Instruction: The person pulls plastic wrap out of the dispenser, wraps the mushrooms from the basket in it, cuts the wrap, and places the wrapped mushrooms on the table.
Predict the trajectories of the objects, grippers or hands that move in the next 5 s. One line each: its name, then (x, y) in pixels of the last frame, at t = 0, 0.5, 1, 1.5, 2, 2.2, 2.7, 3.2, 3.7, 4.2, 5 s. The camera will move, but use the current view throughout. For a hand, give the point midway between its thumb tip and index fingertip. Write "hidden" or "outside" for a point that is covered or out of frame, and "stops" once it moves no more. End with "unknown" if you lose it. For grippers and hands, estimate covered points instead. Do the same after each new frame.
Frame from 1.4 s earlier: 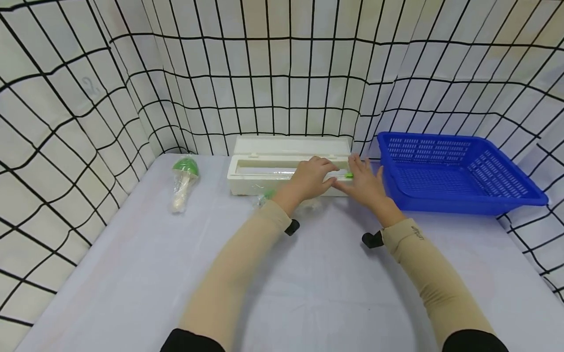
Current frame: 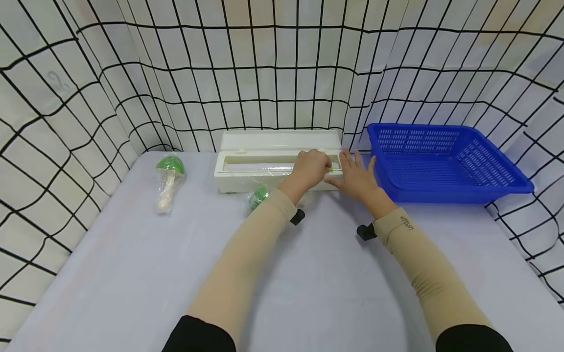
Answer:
green-capped toy mushroom in plastic wrap: (261, 199) (261, 199) (261, 199) (261, 199) (261, 199) (261, 199) (261, 199) (261, 199) (261, 199) (261, 199) (269, 216)
small green cutter slider: (330, 168) (322, 170) (293, 170) (260, 170) (222, 170) stops
left hand: (318, 169) (311, 168) (283, 170) (250, 171) (215, 171) (210, 169) (210, 169) (234, 173) (236, 184) (230, 192) (234, 209)
right hand: (321, 166) (322, 165) (321, 165) (321, 165) (321, 165) (322, 165) (321, 165) (314, 170) (314, 189) (316, 214) (310, 230)

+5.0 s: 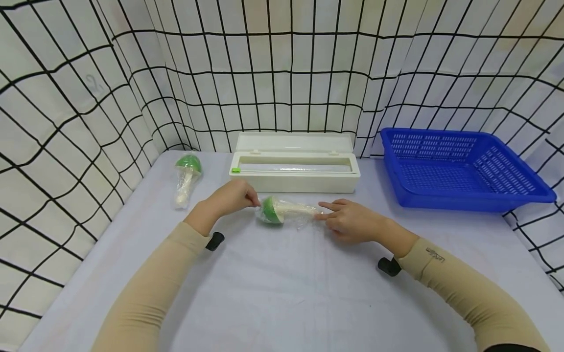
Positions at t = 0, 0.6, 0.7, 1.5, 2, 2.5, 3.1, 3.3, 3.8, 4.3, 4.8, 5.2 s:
left hand: (248, 207) (255, 210) (255, 210) (259, 198) (260, 195) (259, 197) (258, 194) (259, 193) (260, 194) (258, 197) (254, 199) (253, 197)
right hand: (320, 230) (309, 217) (306, 215) (301, 209) (302, 210) stops

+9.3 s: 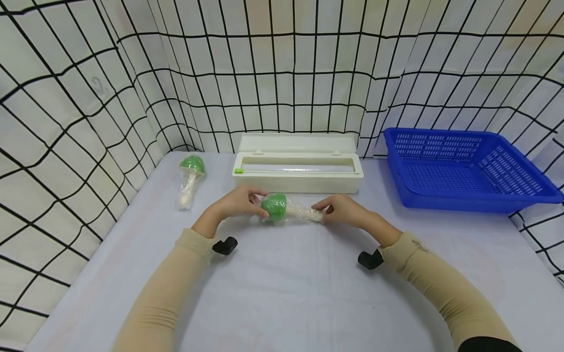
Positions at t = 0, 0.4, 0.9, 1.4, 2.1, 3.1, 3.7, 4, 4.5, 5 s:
green-capped toy mushroom in plastic wrap: (286, 209) (286, 209) (286, 208) (281, 201) (255, 202) (211, 184) (209, 180) (210, 184) (214, 186) (218, 188)
left hand: (258, 204) (260, 204) (261, 203) (253, 197) (225, 185) (185, 168) (187, 158) (193, 163) (201, 164) (208, 167)
right hand: (306, 214) (306, 216) (305, 216) (302, 212) (313, 188) (323, 186) stops

